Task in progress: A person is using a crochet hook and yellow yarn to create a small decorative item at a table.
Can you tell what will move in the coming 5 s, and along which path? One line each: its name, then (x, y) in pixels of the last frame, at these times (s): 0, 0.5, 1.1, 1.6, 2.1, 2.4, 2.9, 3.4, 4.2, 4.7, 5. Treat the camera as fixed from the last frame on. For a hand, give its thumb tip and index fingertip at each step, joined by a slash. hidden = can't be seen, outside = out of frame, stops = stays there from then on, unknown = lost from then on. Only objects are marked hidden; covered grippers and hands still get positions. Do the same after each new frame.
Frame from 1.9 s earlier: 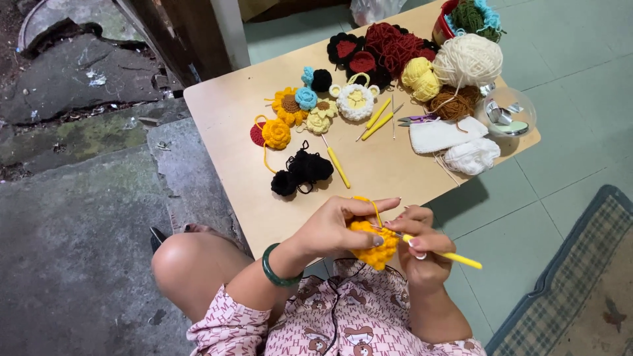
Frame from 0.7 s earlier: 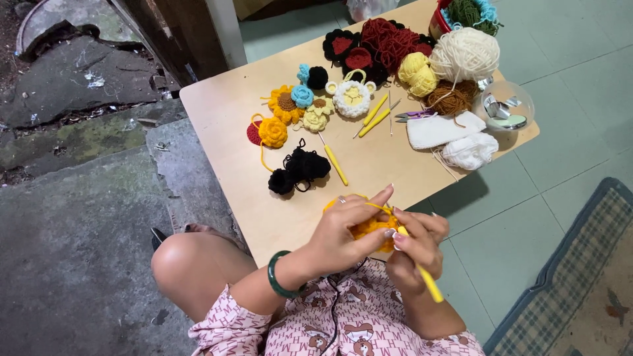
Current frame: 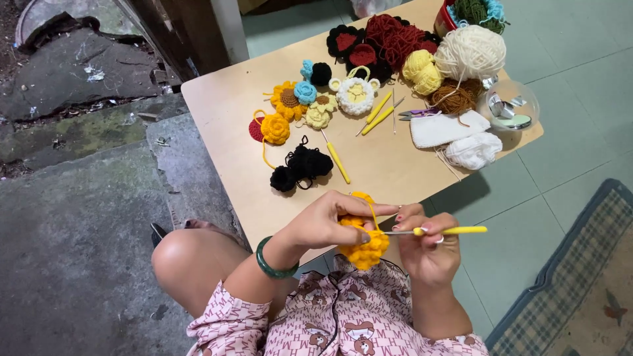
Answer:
yellow-handled crochet hook: (443, 230) (424, 261) (452, 238) (463, 245) (458, 254) (452, 262) (456, 227) (453, 234) (416, 271) (444, 240) (429, 271)
golden yellow crocheted piece: (363, 244) (377, 225) (380, 236) (377, 233) (377, 228) (378, 222) (377, 232) (372, 232) (371, 241) (369, 225) (366, 227)
left hand: (367, 237)/(393, 206) (391, 239)/(400, 200) (373, 231)/(394, 202) (365, 230)/(401, 221) (368, 221)/(399, 210) (367, 218)/(398, 206) (373, 228)/(395, 192) (372, 232)/(387, 220) (378, 240)/(397, 210) (364, 226)/(379, 215) (362, 226)/(376, 216)
right hand: (438, 238)/(426, 235) (390, 238)/(398, 238) (435, 245)/(432, 244) (437, 253)/(424, 251) (424, 253)/(413, 248) (411, 254)/(406, 252) (434, 228)/(423, 229) (425, 236)/(414, 236) (390, 256)/(386, 256) (422, 240)/(410, 234) (400, 264)/(393, 255)

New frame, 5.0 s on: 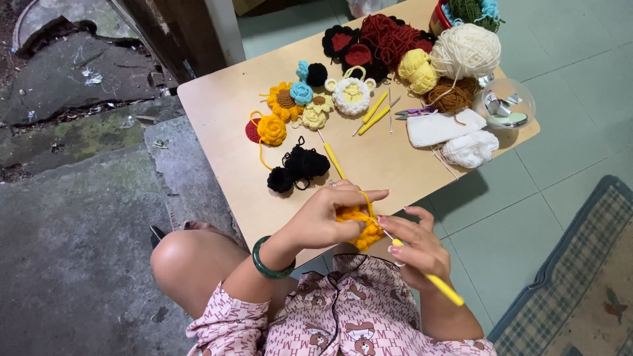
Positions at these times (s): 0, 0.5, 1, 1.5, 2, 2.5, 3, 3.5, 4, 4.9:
yellow-handled crochet hook: (425, 270) (444, 246) (432, 256) (414, 282) (412, 278) (438, 241) (448, 235) (410, 258) (443, 246) (425, 256)
golden yellow crocheted piece: (362, 227) (367, 237) (370, 237) (376, 250) (384, 240) (368, 227) (360, 229) (377, 226) (364, 233) (374, 224)
left hand: (358, 226)/(372, 216) (370, 230)/(375, 222) (381, 240)/(387, 211) (390, 249)/(395, 238) (395, 253)/(404, 210) (375, 233)/(380, 210) (369, 230)/(375, 217) (391, 230)/(393, 208) (369, 231)/(387, 195) (383, 235)/(384, 224)
right hand: (396, 263)/(390, 255) (425, 250)/(412, 243) (407, 257)/(398, 246) (379, 259)/(395, 268) (389, 250)/(393, 258) (416, 243)/(409, 241) (430, 239)/(421, 240) (385, 237)/(384, 238) (425, 251)/(415, 244) (402, 249)/(397, 242)

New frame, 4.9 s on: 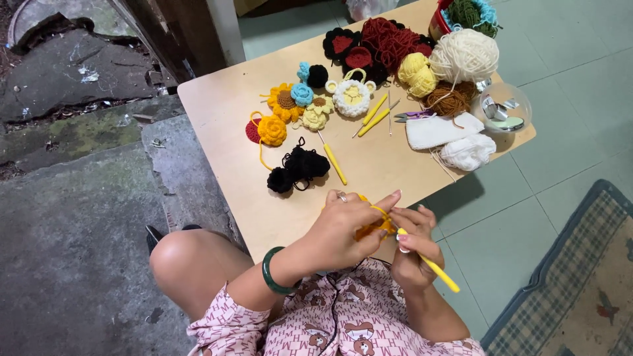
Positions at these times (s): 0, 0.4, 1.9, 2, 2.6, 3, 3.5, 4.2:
yellow-handled crochet hook: (425, 258) (446, 239) (449, 246) (452, 237) (431, 261) (419, 271) (453, 242) (413, 275)
golden yellow crocheted piece: (375, 225) (375, 238) (365, 234) (367, 233) (374, 236) (385, 239) (364, 233) (375, 244)
left hand: (383, 237)/(385, 226) (370, 234)/(380, 219) (362, 233)/(385, 213) (376, 237)/(384, 222) (382, 245)/(391, 219) (400, 242)/(402, 226) (370, 231)/(378, 215) (390, 245)/(393, 229)
right hand: (402, 251)/(397, 244) (430, 243)/(424, 238) (429, 249)/(415, 242) (437, 243)/(421, 239) (401, 259)/(399, 247) (392, 248)/(396, 254) (434, 247)/(423, 244) (377, 255)/(388, 261)

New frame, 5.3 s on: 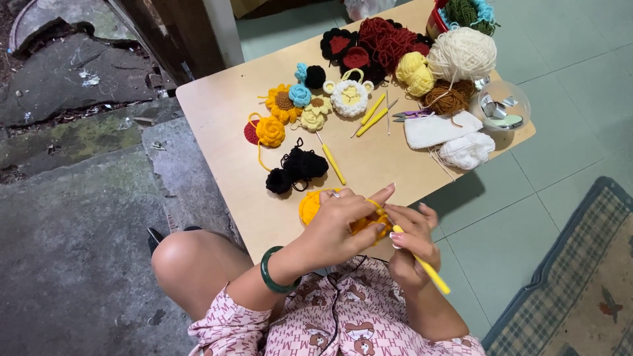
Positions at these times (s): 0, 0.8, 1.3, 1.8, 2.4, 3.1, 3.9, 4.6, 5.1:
yellow-handled crochet hook: (419, 257) (450, 239) (429, 265) (439, 265) (435, 256) (445, 245) (415, 268) (453, 237) (419, 266)
golden yellow crocheted piece: (372, 222) (365, 243) (368, 225) (362, 233) (369, 235) (375, 239) (379, 233) (368, 240) (380, 232)
left hand: (382, 232)/(382, 222) (363, 238)/(375, 234) (378, 230)/(385, 209) (358, 231)/(383, 205) (373, 233)/(375, 220) (382, 239)/(390, 191) (397, 235)/(393, 222) (373, 237)/(386, 222) (392, 239)/(391, 228)
right hand: (396, 244)/(391, 241) (432, 247)/(419, 245) (395, 250)/(392, 246) (412, 265)/(401, 254) (410, 258)/(404, 246) (427, 252)/(417, 246) (391, 250)/(392, 248) (442, 242)/(432, 241) (397, 245)/(396, 247)

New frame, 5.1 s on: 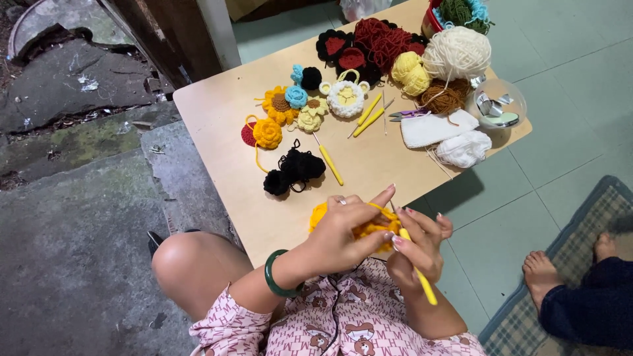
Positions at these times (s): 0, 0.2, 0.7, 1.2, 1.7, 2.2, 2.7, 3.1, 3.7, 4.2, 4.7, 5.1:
yellow-handled crochet hook: (416, 264) (442, 241) (451, 236) (452, 243) (417, 269) (445, 268) (447, 253) (445, 253) (435, 269) (437, 258) (446, 245) (455, 275)
golden yellow crocheted piece: (377, 231) (375, 236) (366, 239) (368, 231) (378, 215) (370, 226) (375, 233) (372, 231) (384, 249) (382, 235) (392, 230) (395, 244)
left hand: (389, 237)/(388, 227) (378, 237)/(383, 224) (364, 237)/(387, 213) (371, 240)/(384, 224) (389, 230)/(394, 198) (373, 235)/(389, 196) (381, 243)/(386, 225) (385, 238)/(392, 214) (389, 247)/(404, 203) (393, 235)/(395, 227) (364, 223)/(367, 226) (388, 247)/(405, 209)
right hand: (394, 244)/(393, 246) (418, 242)/(418, 241) (428, 241)/(419, 243) (423, 246)/(413, 243) (391, 249)/(390, 246) (413, 264)/(408, 254) (424, 259)/(413, 249) (420, 255)/(412, 244) (408, 263)/(408, 267) (419, 249)/(404, 249) (424, 235)/(412, 235) (431, 268)/(430, 271)

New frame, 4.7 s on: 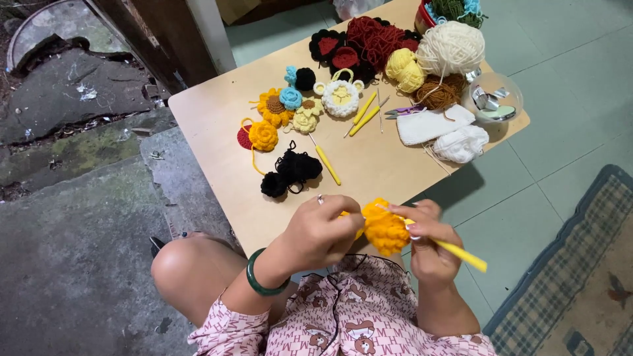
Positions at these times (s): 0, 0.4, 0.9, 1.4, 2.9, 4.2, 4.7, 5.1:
yellow-handled crochet hook: (440, 242) (449, 272) (439, 247) (451, 243) (446, 227) (410, 260) (439, 221) (449, 221)
golden yellow crocheted piece: (387, 228) (388, 243) (380, 243) (367, 237) (362, 245) (370, 208) (370, 236) (365, 240)
left hand: (358, 223)/(361, 225) (381, 246)/(396, 207) (386, 243)/(394, 202) (375, 235)/(380, 219) (367, 241)/(384, 222) (382, 226)/(392, 206) (371, 234)/(385, 209) (365, 237)/(383, 220)
right hand: (419, 233)/(407, 233) (425, 265)/(424, 268) (421, 251)/(408, 251) (429, 244)/(422, 249) (432, 230)/(428, 234) (390, 235)/(387, 240) (427, 228)/(418, 228) (427, 229)/(419, 232)

